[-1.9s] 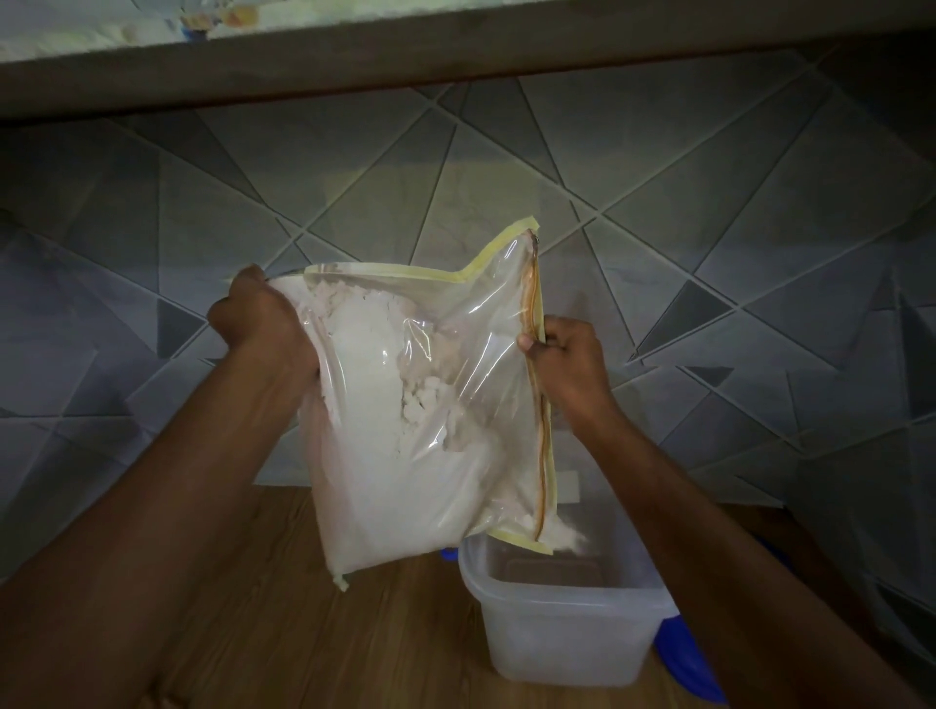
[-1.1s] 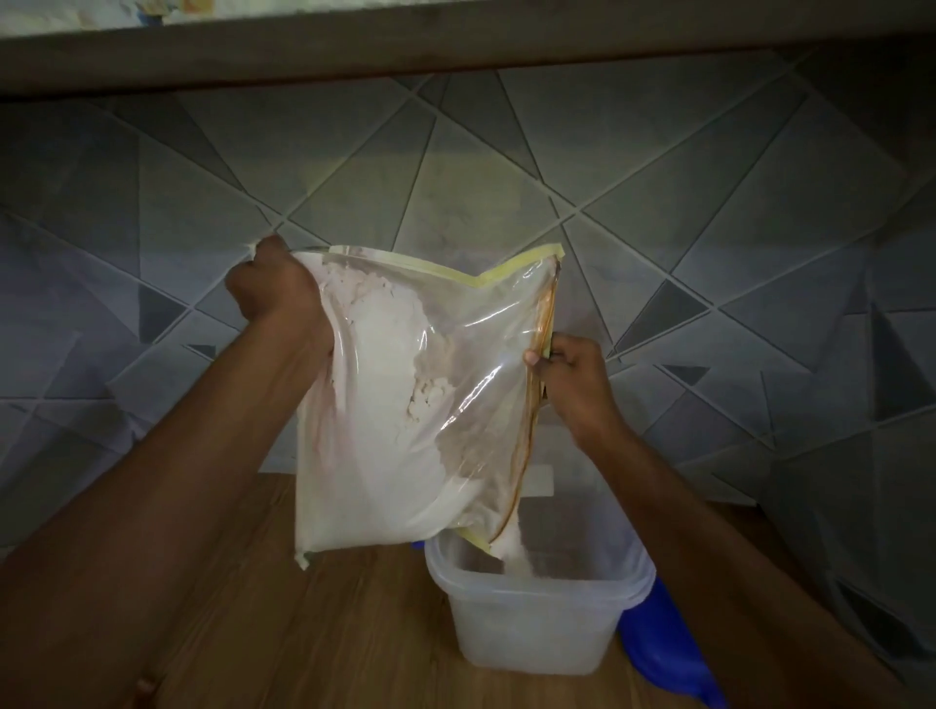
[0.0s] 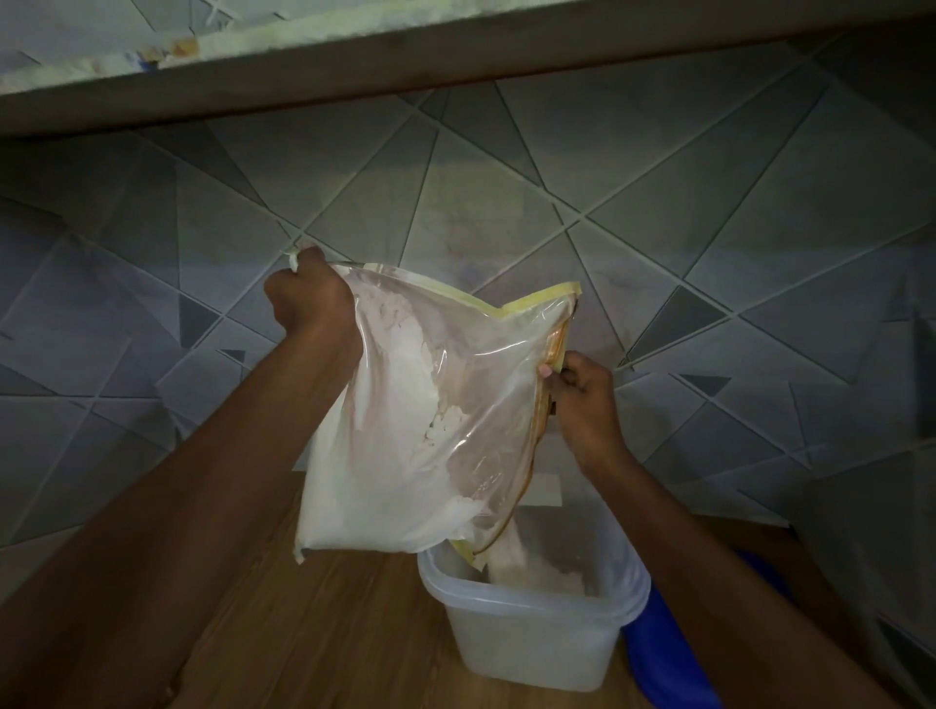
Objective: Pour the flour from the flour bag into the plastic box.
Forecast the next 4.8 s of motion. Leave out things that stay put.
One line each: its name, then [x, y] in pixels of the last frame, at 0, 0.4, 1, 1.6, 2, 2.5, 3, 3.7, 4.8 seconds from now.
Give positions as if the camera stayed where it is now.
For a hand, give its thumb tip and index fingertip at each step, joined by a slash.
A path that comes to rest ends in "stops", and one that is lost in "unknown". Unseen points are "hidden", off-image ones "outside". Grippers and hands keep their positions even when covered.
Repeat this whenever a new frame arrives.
clear zip flour bag with yellow trim: [430, 415] [428, 414] [430, 415] [449, 409] [447, 409] [462, 429] [472, 435] [473, 427] [506, 419]
left hand: [311, 248]/[310, 267] [310, 248]/[309, 268] [310, 246]/[309, 267] [328, 241]/[323, 261] [322, 241]/[314, 261] [382, 229]/[385, 260] [418, 235]/[428, 264] [403, 229]/[434, 242] [503, 225]/[498, 266]
right hand: [541, 367]/[533, 364] [533, 364]/[556, 325] [537, 371]/[547, 342] [562, 362]/[597, 344] [567, 360]/[575, 347] [588, 396]/[596, 392] [601, 404]/[607, 403] [601, 410]/[609, 403] [626, 452]/[652, 429]

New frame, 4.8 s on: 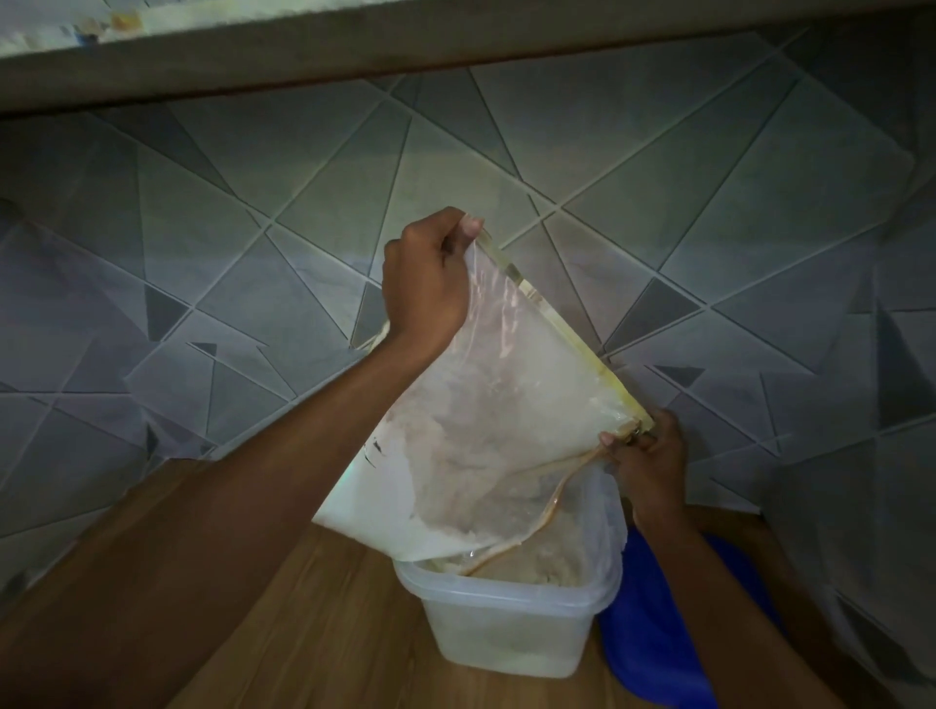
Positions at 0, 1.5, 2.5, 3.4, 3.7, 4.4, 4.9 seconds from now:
clear zip flour bag with yellow trim: [480, 412] [472, 424] [446, 437] [445, 439] [461, 438] [489, 428] [496, 415]
left hand: [472, 214]/[467, 256] [425, 321]/[406, 353] [327, 413]/[336, 424] [254, 462]/[265, 470] [259, 424]/[270, 423] [288, 379]/[298, 378] [290, 351]/[300, 355]
right hand: [601, 443]/[626, 420] [611, 439]/[624, 415] [486, 285]/[494, 275] [486, 263]/[482, 258] [523, 257]/[524, 247] [589, 255]/[600, 251] [624, 247]/[639, 251]

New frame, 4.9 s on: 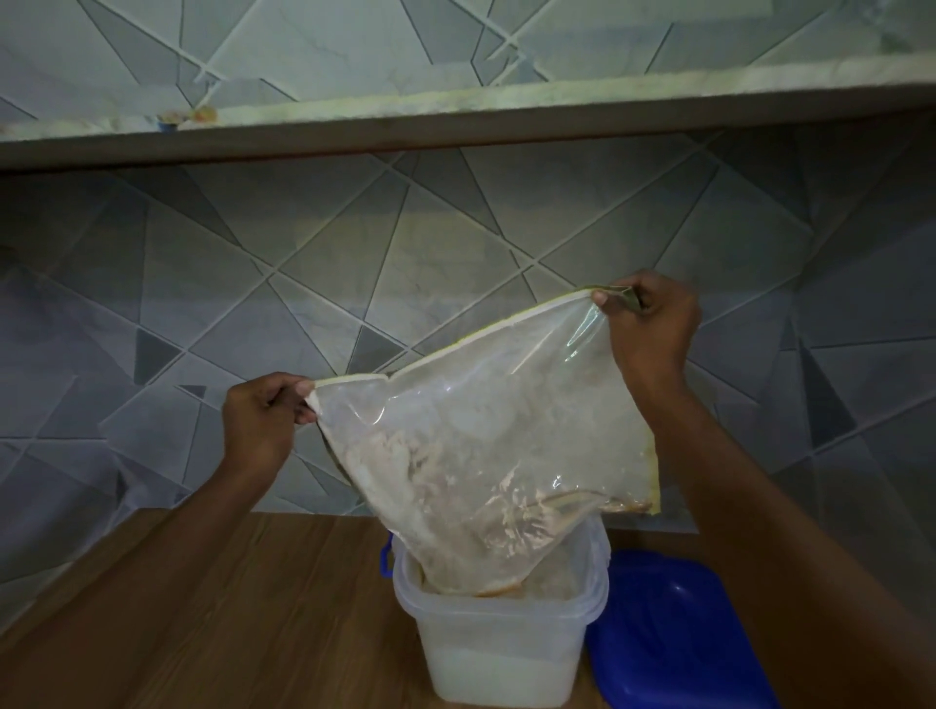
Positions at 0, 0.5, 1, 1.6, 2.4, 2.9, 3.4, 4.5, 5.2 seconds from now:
clear zip flour bag with yellow trim: [494, 439] [504, 439] [504, 443] [499, 417] [500, 434] [493, 429] [480, 422] [483, 411] [486, 421]
left hand: [303, 386]/[315, 388] [312, 376]/[324, 376] [310, 363]/[321, 364] [296, 344]/[306, 343] [308, 347]/[317, 348] [297, 348]/[306, 350] [280, 356]/[290, 362] [375, 478]/[376, 483] [364, 491]/[366, 484]
right hand: [596, 294]/[609, 298] [622, 295]/[632, 300] [624, 289]/[635, 296] [630, 268]/[637, 273] [612, 275]/[618, 280] [602, 274]/[610, 279] [596, 281]/[608, 288] [607, 439]/[608, 427] [622, 451]/[622, 440]

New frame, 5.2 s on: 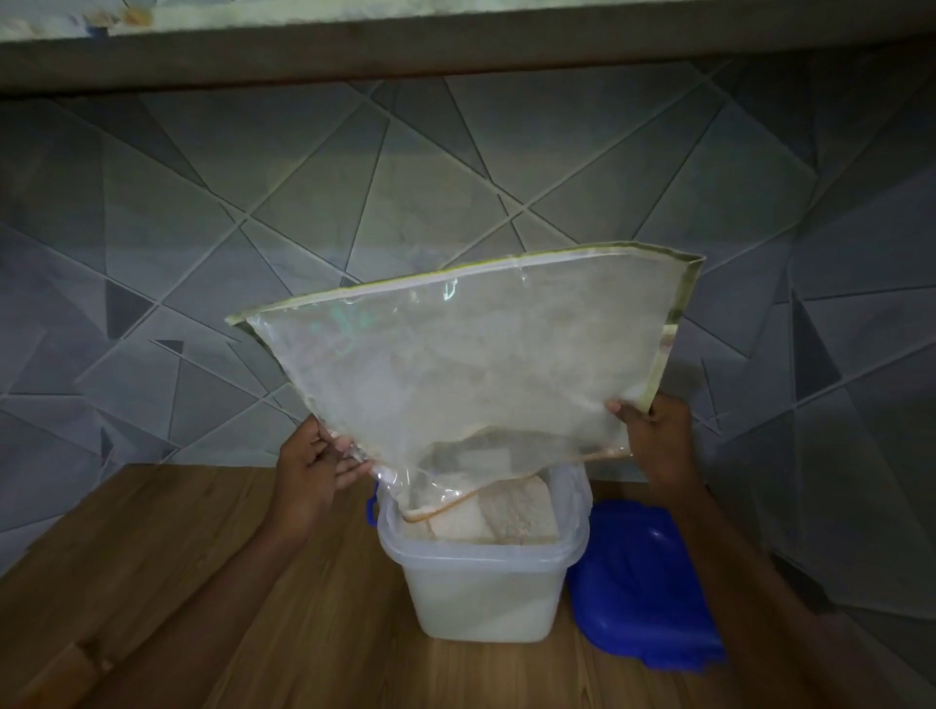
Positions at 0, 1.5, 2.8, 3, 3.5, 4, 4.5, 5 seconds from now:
clear zip flour bag with yellow trim: [471, 374] [482, 405] [458, 381] [458, 373] [464, 385] [455, 371] [455, 357] [456, 347]
left hand: [347, 444]/[348, 437] [370, 440]/[362, 450] [368, 432]/[358, 438] [368, 423]/[355, 444] [371, 424]/[368, 441] [371, 429]/[367, 443] [375, 429]/[372, 439] [372, 432]/[368, 433]
right hand: [608, 405]/[608, 393] [583, 441]/[605, 425] [580, 415]/[589, 390] [588, 401]/[598, 382] [613, 399]/[612, 397] [593, 408]/[600, 404] [586, 408]/[592, 393] [543, 418]/[568, 399]

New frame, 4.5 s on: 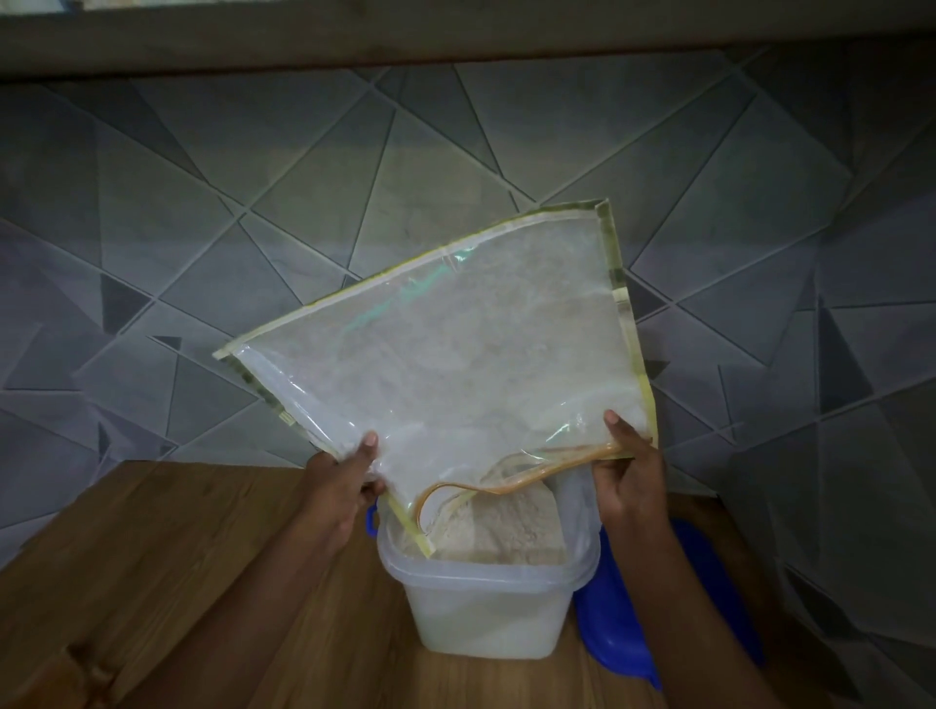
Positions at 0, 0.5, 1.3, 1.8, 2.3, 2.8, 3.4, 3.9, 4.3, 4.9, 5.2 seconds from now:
clear zip flour bag with yellow trim: [461, 363] [462, 352] [480, 407] [471, 399] [471, 360] [470, 338] [476, 349] [468, 392] [468, 344] [476, 346] [466, 363]
left hand: [376, 437]/[373, 446] [372, 441]/[369, 440] [390, 439]/[366, 420] [382, 434]/[358, 420] [349, 415]/[339, 406] [343, 386]/[326, 388] [347, 386]/[331, 372] [351, 383]/[329, 378] [345, 394]/[327, 386] [349, 396]/[336, 391] [353, 387]/[339, 381]
right hand: [599, 420]/[605, 402] [553, 428]/[579, 408] [553, 434]/[581, 422] [553, 439]/[581, 421] [549, 418]/[578, 404] [538, 423]/[563, 407] [554, 415]/[571, 398] [534, 427]/[555, 405] [545, 419]/[555, 414] [539, 420]/[547, 421] [533, 423]/[540, 425]

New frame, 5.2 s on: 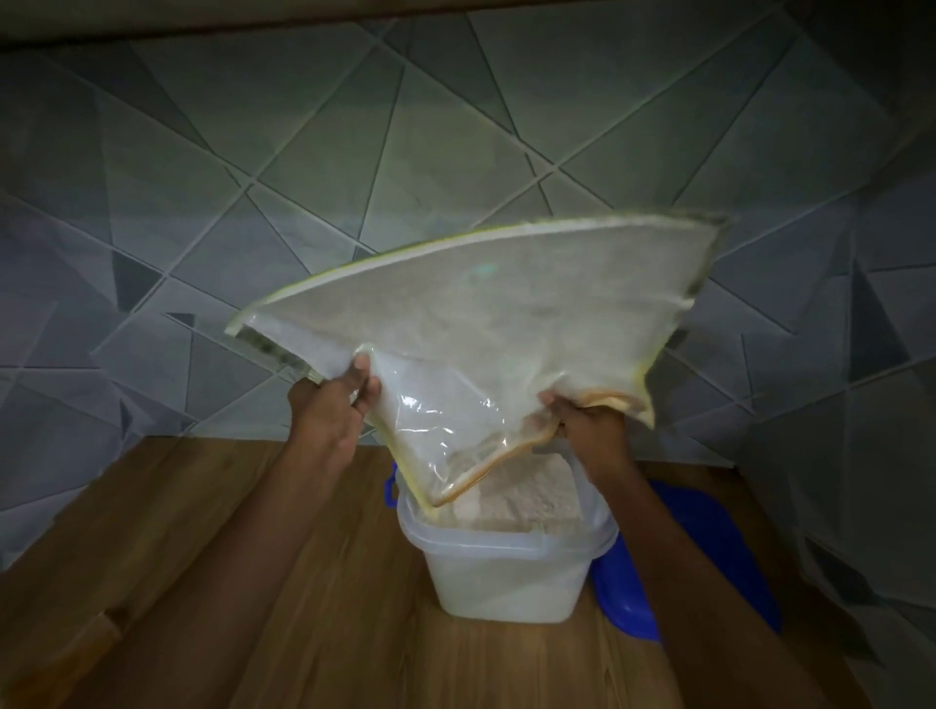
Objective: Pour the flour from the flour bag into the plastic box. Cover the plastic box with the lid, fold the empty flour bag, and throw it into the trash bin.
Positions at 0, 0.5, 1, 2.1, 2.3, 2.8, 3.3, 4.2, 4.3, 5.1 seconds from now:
clear zip flour bag with yellow trim: [483, 333] [491, 336] [467, 279] [307, 404] [281, 450] [252, 527] [262, 556] [257, 572] stops
left hand: [369, 359]/[355, 353] [391, 343]/[367, 337] [350, 352]/[336, 353] [180, 471]/[160, 512] [152, 511]/[161, 514] [104, 560]/[122, 549] [126, 579]/[134, 553] [178, 610]/[179, 587] [199, 608]/[203, 588] [499, 647]/[498, 626]
right hand: [551, 394]/[559, 396] [543, 379]/[552, 391] [573, 363]/[600, 349] [394, 380]/[407, 371] [362, 419]/[376, 408] [296, 522]/[320, 503] [260, 617]/[302, 594] [272, 634]/[268, 638] [290, 636]/[286, 637] [576, 647]/[573, 644]

